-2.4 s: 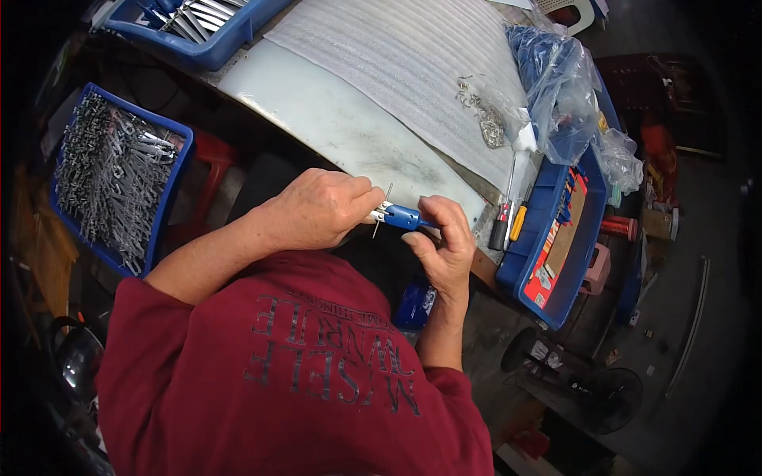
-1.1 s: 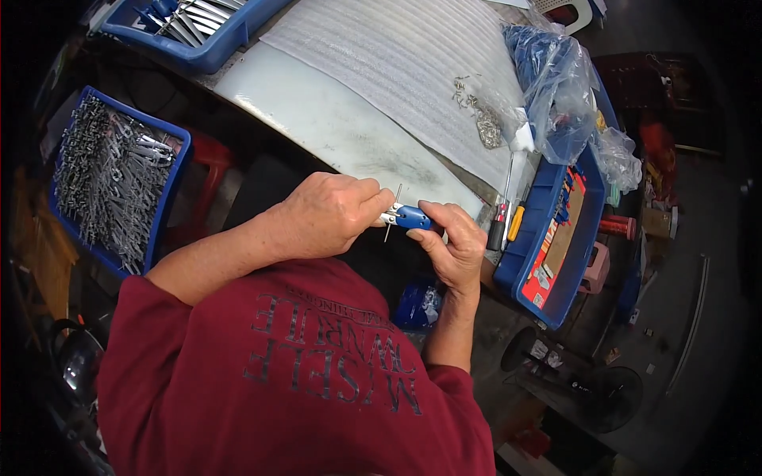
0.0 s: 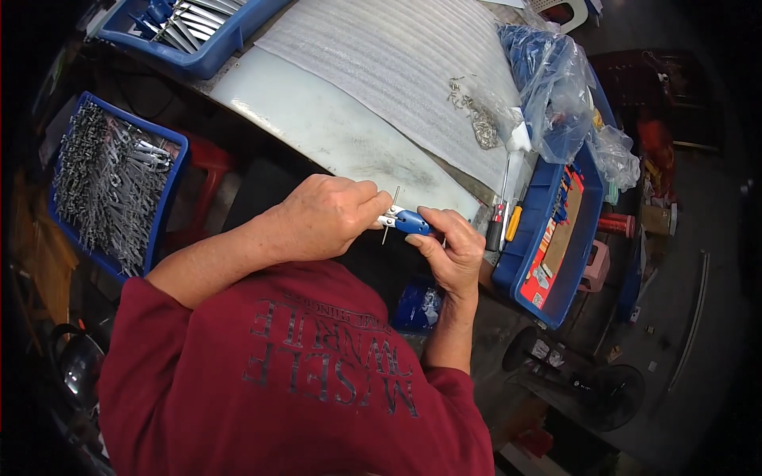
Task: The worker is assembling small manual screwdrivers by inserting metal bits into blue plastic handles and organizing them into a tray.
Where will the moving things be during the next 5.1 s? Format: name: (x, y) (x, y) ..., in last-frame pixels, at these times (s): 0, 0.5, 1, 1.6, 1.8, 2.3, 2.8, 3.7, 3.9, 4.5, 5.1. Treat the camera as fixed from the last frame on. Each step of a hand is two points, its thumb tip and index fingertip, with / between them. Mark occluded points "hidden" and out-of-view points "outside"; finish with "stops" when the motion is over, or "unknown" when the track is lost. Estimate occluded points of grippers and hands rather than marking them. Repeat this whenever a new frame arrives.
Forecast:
metal tool with blue plastic handle and cross pin: (401, 220) (399, 217) (398, 220) (398, 220) (398, 218) (394, 212) (394, 211) (390, 201) (389, 193) (392, 168) (391, 170)
right hand: (406, 238)/(422, 211) (403, 232)/(418, 209) (403, 238)/(416, 212) (404, 234)/(418, 210) (403, 233)/(417, 208) (397, 229)/(413, 202) (397, 227)/(413, 201) (403, 225)/(422, 188) (420, 216)/(436, 184) (457, 158)/(458, 153) (465, 112)/(463, 110)

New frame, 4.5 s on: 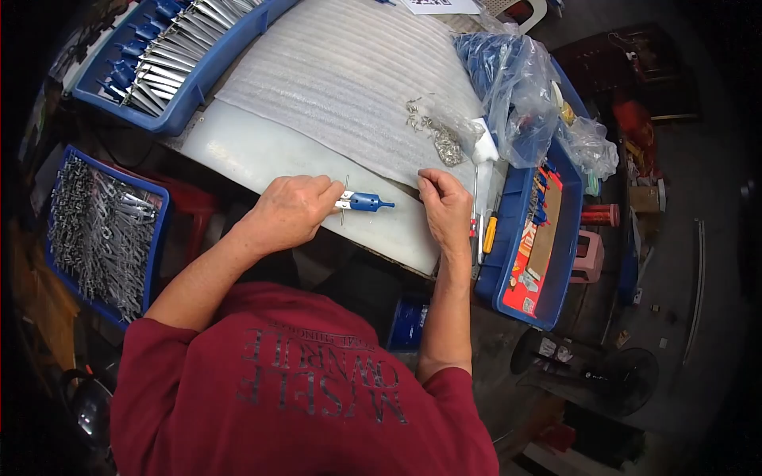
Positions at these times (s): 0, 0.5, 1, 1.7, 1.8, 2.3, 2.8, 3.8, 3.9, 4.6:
right hand: (422, 181)/(423, 175) (427, 131)/(426, 130) (426, 131)/(430, 131) (417, 149)/(421, 152) (405, 169)/(410, 173) (381, 202)/(387, 203) (380, 200)/(386, 204) (379, 198)/(387, 204) (378, 199)/(386, 205) (418, 168)/(420, 171)

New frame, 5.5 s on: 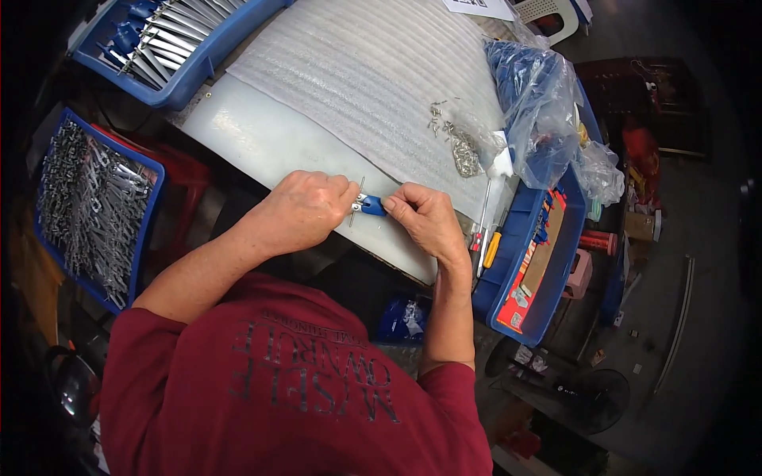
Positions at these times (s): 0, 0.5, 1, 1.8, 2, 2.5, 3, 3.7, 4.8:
metal tool with blue plastic handle and cross pin: (367, 205) (366, 203) (364, 204) (370, 213) (369, 220) (364, 230) (365, 235) (364, 234) (364, 202)
left hand: (334, 207)/(342, 197) (338, 208)/(340, 198) (338, 208)/(341, 198) (339, 219)/(339, 206) (338, 226)/(339, 212) (336, 239)/(340, 222) (337, 242)/(342, 223) (340, 240)/(349, 219) (336, 210)/(339, 194)
right hand: (384, 202)/(394, 211) (384, 200)/(393, 208) (382, 202)/(395, 214) (409, 205)/(409, 213) (404, 213)/(402, 221) (390, 226)/(378, 227) (386, 231)/(374, 232) (385, 228)/(375, 236) (449, 142)/(453, 141)

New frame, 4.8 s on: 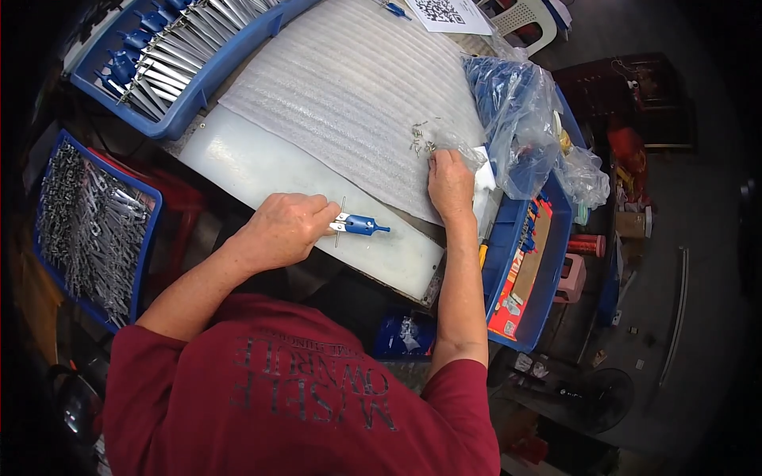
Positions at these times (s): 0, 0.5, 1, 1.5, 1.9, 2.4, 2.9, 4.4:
metal tool with blue plastic handle and cross pin: (352, 224) (352, 223) (352, 222) (352, 223) (351, 222) (352, 222) (352, 232) (361, 252)
left hand: (326, 232)/(328, 217) (327, 229)/(327, 216) (327, 229)/(325, 218) (327, 229)/(325, 219) (326, 227)/(325, 219) (323, 226)/(325, 218) (326, 241)/(326, 230) (336, 261)/(345, 245)
right hand: (432, 160)/(436, 159) (432, 159)/(436, 158) (405, 196)/(410, 201) (374, 230)/(382, 229) (374, 228)/(380, 229) (376, 226)/(385, 223) (369, 234)/(368, 228) (378, 252)/(377, 252)

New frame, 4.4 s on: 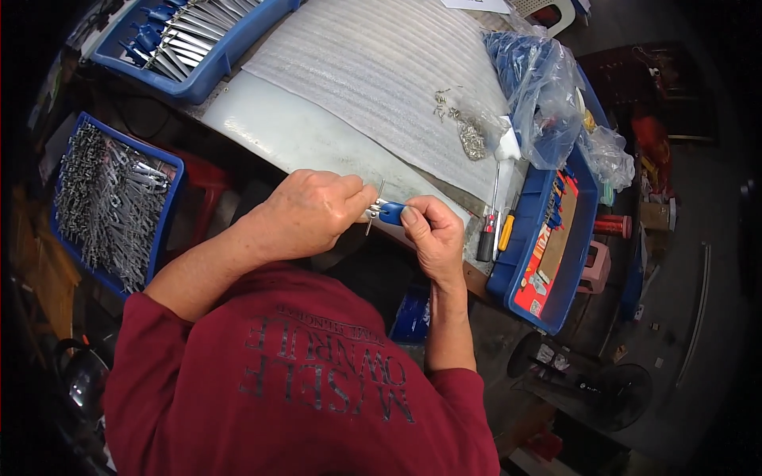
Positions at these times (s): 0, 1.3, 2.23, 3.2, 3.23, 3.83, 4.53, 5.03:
metal tool with blue plastic handle and cross pin: (383, 211) (378, 211) (375, 218) (372, 218) stops
left hand: (357, 219)/(366, 201) (352, 219)/(360, 202) (350, 224)/(355, 205) (349, 226)/(359, 205) (349, 226)/(358, 206) (347, 222)/(351, 207) (346, 228)/(356, 209) (342, 227)/(354, 206)
right hand: (400, 211)/(400, 213) (398, 205)/(393, 217) (396, 209)/(392, 226) (393, 210)/(390, 226) (394, 210)/(390, 225) (396, 207)/(387, 219) (389, 218)/(388, 231) (392, 214)/(387, 228)

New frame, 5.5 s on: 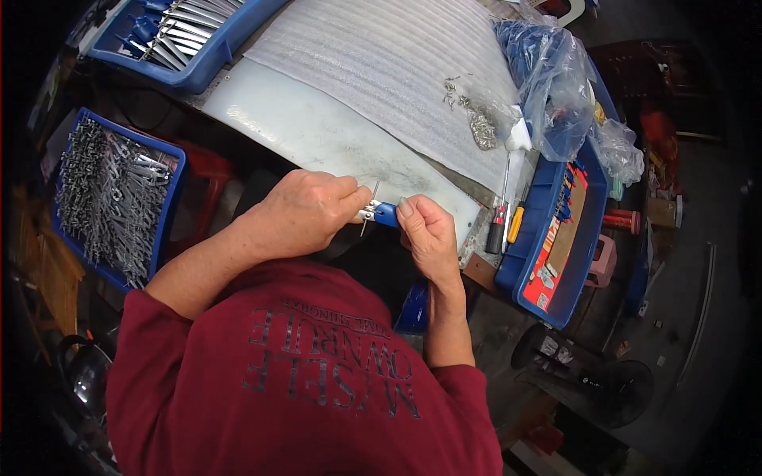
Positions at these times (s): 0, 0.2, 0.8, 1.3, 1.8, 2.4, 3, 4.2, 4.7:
metal tool with blue plastic handle and cross pin: (377, 212) (381, 215) (382, 210) (379, 209) (381, 210) (378, 212) (379, 201) (397, 18) outside
right hand: (399, 205)/(395, 217) (398, 212)/(397, 220) (415, 198)/(396, 212) (401, 204)/(397, 216) (401, 203)/(398, 214) (400, 205)/(395, 216) (409, 198)/(399, 205) (414, 193)/(420, 182) (413, 208)/(416, 195)

